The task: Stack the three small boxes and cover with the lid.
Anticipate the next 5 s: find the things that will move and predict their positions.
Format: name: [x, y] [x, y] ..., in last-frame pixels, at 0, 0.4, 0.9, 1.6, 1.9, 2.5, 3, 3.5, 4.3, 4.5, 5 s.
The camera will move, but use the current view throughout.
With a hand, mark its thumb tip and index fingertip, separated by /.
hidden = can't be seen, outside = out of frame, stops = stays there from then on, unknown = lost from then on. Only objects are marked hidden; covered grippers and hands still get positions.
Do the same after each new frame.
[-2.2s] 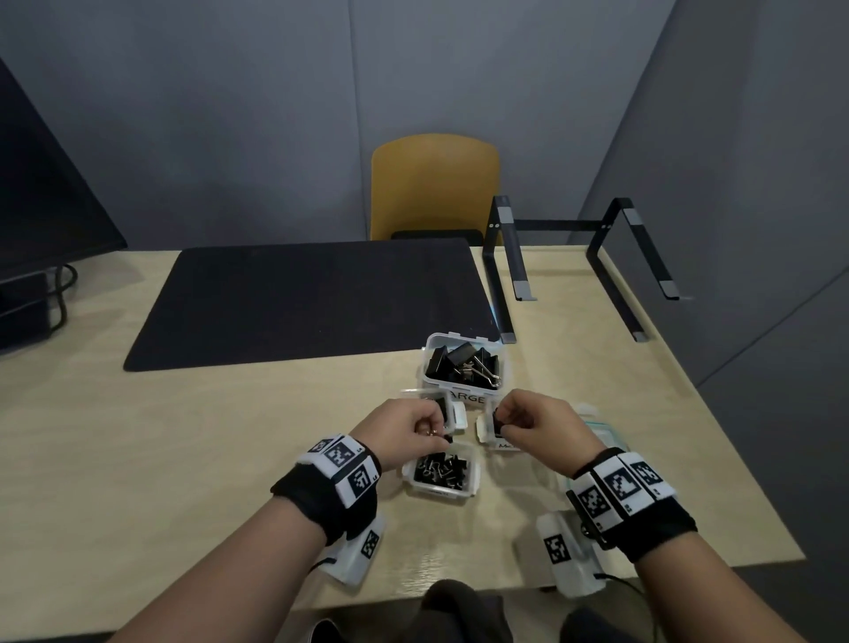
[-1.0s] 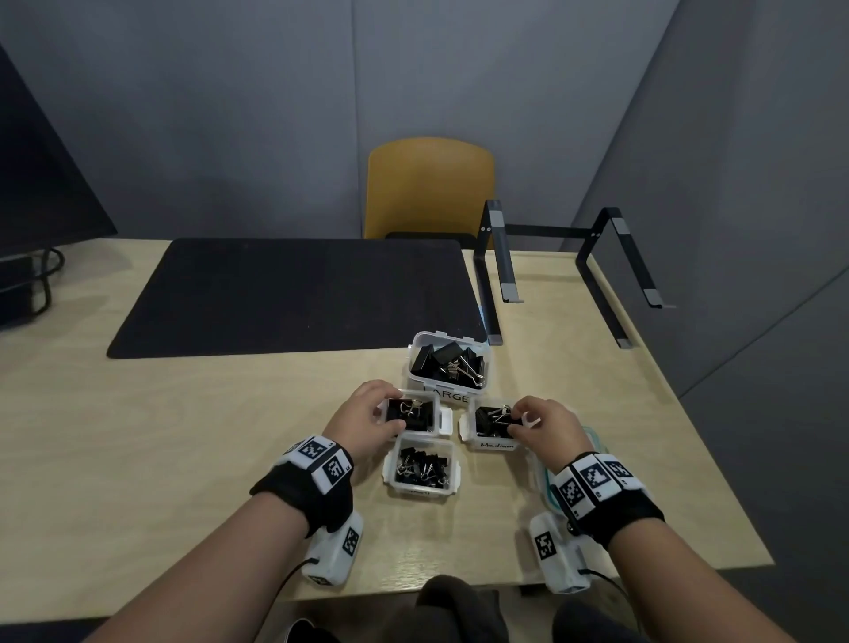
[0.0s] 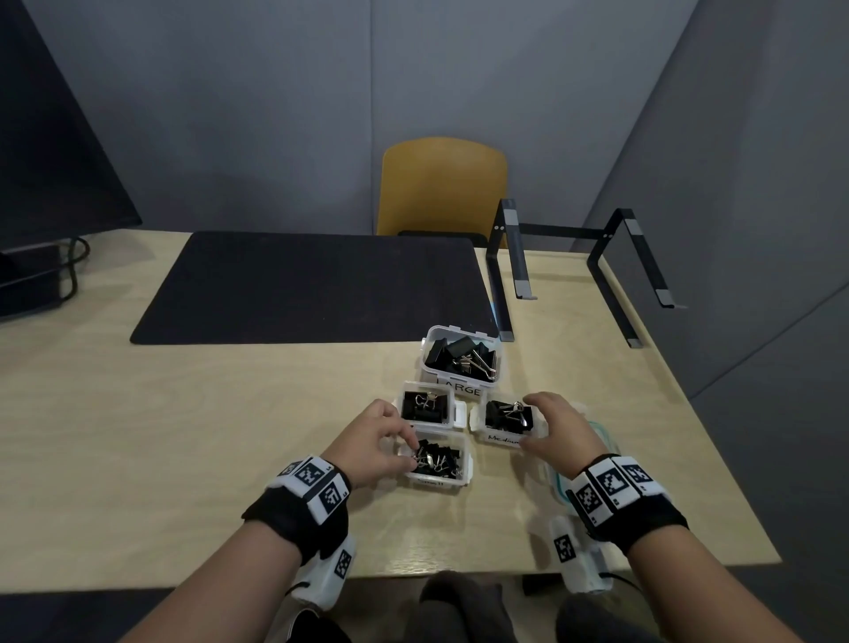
small clear box labeled Medium: [507, 420] [505, 424] [496, 423] [458, 385] [426, 393] [418, 398] [420, 397] [403, 401] [413, 397] stops
left hand: [417, 463]/[419, 450] [417, 469]/[423, 443] [434, 402]/[429, 391] [432, 432]/[416, 374] [414, 431]/[416, 388] [408, 438]/[414, 390] [409, 438]/[413, 385] [413, 431]/[412, 383] [383, 402]/[396, 385] [368, 393]/[388, 379] [363, 385]/[388, 396]
right hand: [522, 437]/[523, 394] [509, 443]/[516, 389] [498, 442]/[510, 394] [466, 411]/[469, 366] [434, 414]/[433, 369] [432, 417]/[425, 377] [433, 415]/[426, 358] [417, 412]/[409, 381] [418, 407]/[419, 357] stops

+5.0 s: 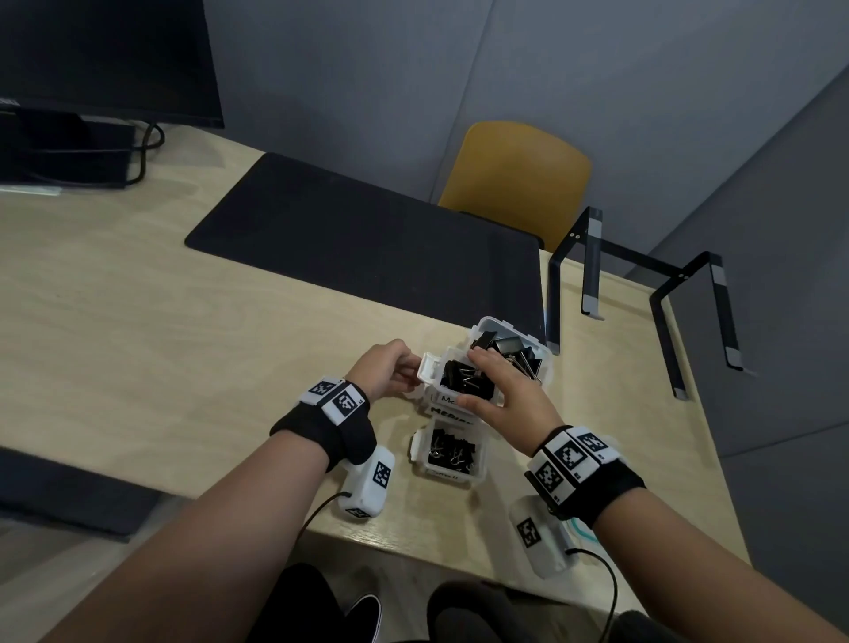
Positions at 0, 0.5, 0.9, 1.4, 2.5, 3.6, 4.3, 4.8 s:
small clear box labeled Medium: [459, 383] [462, 388] [467, 387] [473, 387] [475, 388] [457, 401] stops
small clear box labeled Small: [450, 452] [450, 452] [450, 452] [450, 452] [450, 452] [501, 390] [471, 361] [469, 363]
left hand: [405, 355]/[427, 373] [445, 355]/[434, 353] [478, 396]/[479, 356] [488, 396]/[481, 357] [486, 381]/[486, 355] [468, 351]/[469, 343] [454, 409]/[464, 361] [457, 411]/[459, 375]
right hand: [458, 395]/[468, 345] [464, 387]/[472, 347] [498, 369]/[505, 394] [481, 373]/[486, 396] [478, 420]/[490, 428] [521, 434]/[528, 373] [478, 388]/[480, 324] [479, 390]/[479, 326]

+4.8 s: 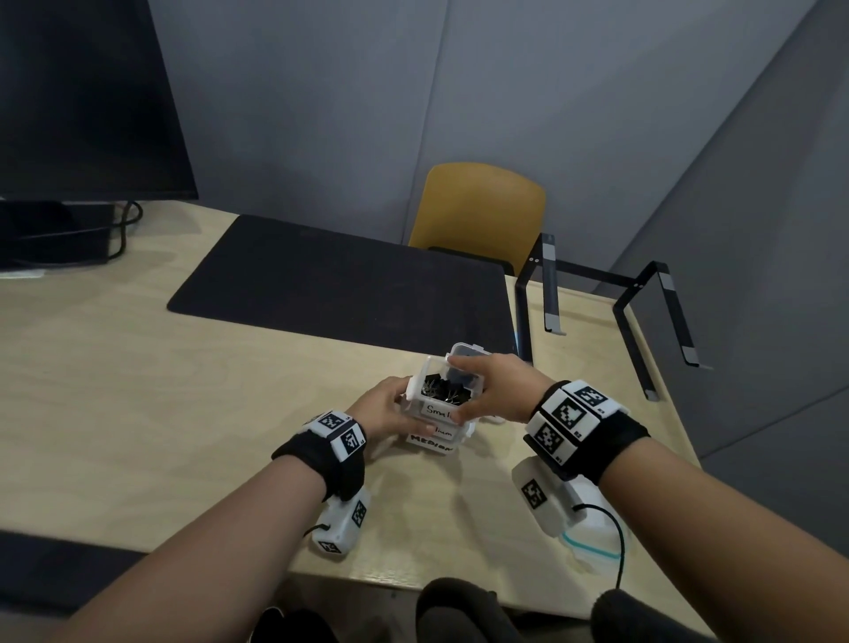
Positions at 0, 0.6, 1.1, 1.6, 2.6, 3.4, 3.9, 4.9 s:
left hand: [438, 437]/[437, 402] [387, 408]/[415, 370] [423, 364]/[421, 340] [465, 404]/[467, 361] [469, 407]/[468, 363] [459, 403]/[454, 360] [460, 402]/[453, 358] [446, 425]/[447, 378]
right hand: [454, 414]/[449, 354] [455, 414]/[449, 355] [453, 416]/[447, 356] [465, 395]/[463, 393] [464, 395]/[479, 403] [554, 490]/[568, 473] [566, 502]/[599, 486] [576, 437]/[569, 418]

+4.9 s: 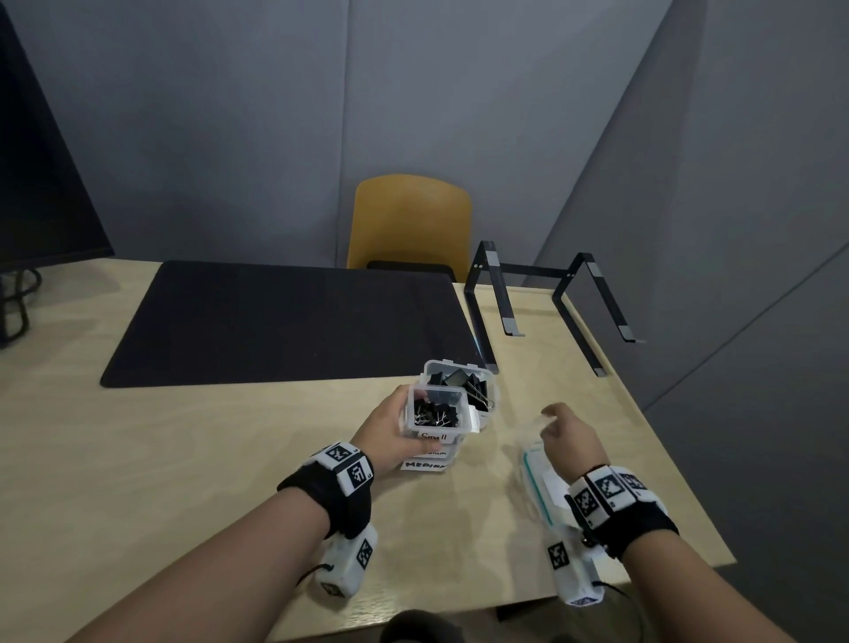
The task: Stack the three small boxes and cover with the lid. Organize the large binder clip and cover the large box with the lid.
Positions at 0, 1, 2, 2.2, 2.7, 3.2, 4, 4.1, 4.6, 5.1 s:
small clear box labeled Small: [436, 414] [427, 421] [430, 422] [432, 421] [435, 420] [437, 431] stops
small clear square lid: [536, 431] [424, 405] [425, 403] [432, 407] [437, 407] [438, 417] [446, 422] stops
left hand: [439, 447]/[431, 401] [441, 445]/[429, 394] [422, 404]/[411, 361] [420, 402]/[422, 369] [425, 403]/[425, 368] [421, 418]/[430, 402] [443, 386]/[451, 368] [446, 392]/[454, 371] [442, 389]/[454, 370] [438, 392]/[470, 366]
right hand: [554, 430]/[543, 413] [422, 380]/[415, 388] [428, 379]/[422, 356] [429, 380]/[450, 354] [433, 379]/[461, 369] [479, 375]/[475, 390] [486, 402]/[472, 392] [488, 401]/[470, 387] [483, 398]/[459, 372] [495, 393]/[483, 366]

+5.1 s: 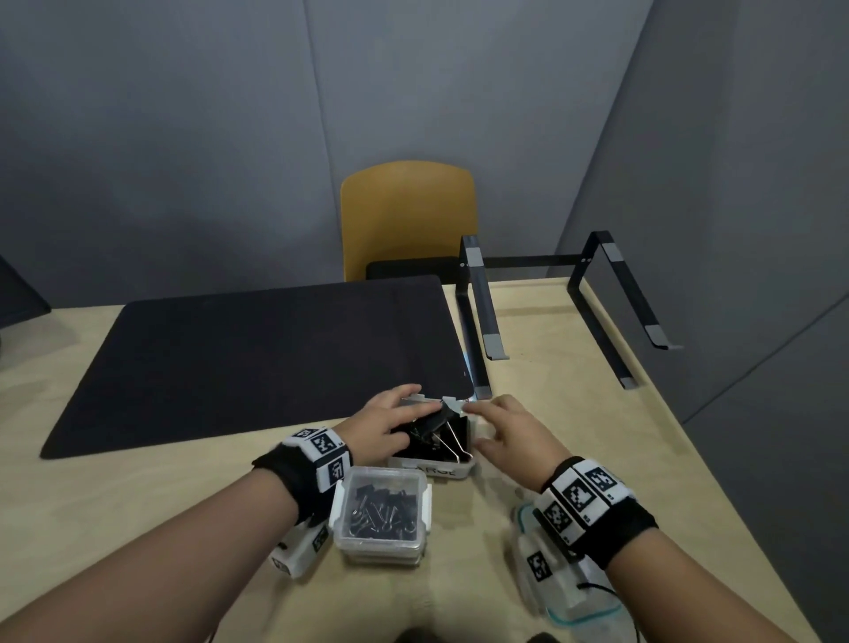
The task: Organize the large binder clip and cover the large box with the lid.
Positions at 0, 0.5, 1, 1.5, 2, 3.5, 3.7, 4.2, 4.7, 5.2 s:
large teal-rimmed lid with yellow sticker: [573, 583] [548, 576] [536, 473] [426, 375] [427, 412] [432, 430] [433, 430] [430, 424] [382, 347] [410, 363]
left hand: [405, 438]/[443, 403] [431, 461]/[442, 412] [394, 422]/[401, 403] [405, 426]/[415, 383] [394, 445]/[409, 407] [420, 436]/[409, 403] [422, 434]/[410, 403] [396, 402]/[382, 411] [354, 342]/[373, 338] [408, 418]/[411, 361]
right hand: [473, 437]/[459, 401] [500, 556]/[529, 489] [502, 447]/[526, 402] [418, 373]/[451, 327] [461, 422]/[467, 412] [448, 430]/[457, 387] [447, 427]/[459, 386] [446, 423]/[469, 385] [453, 419]/[457, 401] [441, 425]/[429, 390]

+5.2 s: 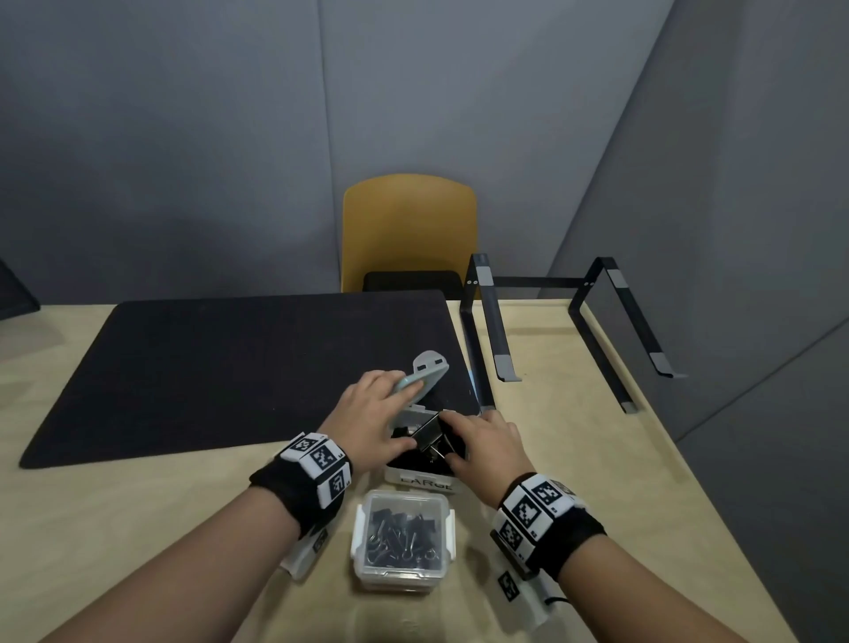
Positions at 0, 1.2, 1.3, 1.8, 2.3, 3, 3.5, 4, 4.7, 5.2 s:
large teal-rimmed lid with yellow sticker: [419, 381] [401, 381] stops
large black binder clip: [428, 434] [427, 437] [421, 437] [424, 435] [426, 433] [430, 433] [453, 394] [441, 440] [446, 435] hidden
left hand: [417, 437]/[421, 379] [404, 431]/[406, 394] [403, 431]/[407, 401] [406, 434]/[409, 420] [409, 438]/[411, 412] [413, 443]/[412, 423] [413, 445]/[410, 426] [414, 447]/[420, 426] [410, 442]/[413, 420] [412, 447]/[412, 419]
right hand: [450, 446]/[438, 409] [432, 448]/[425, 414] [430, 438]/[420, 411] [420, 482]/[415, 422] [458, 458]/[437, 439] [443, 448]/[420, 419] [451, 410]/[458, 387] [439, 441]/[448, 436] [450, 449]/[437, 443] [422, 459]/[417, 423]

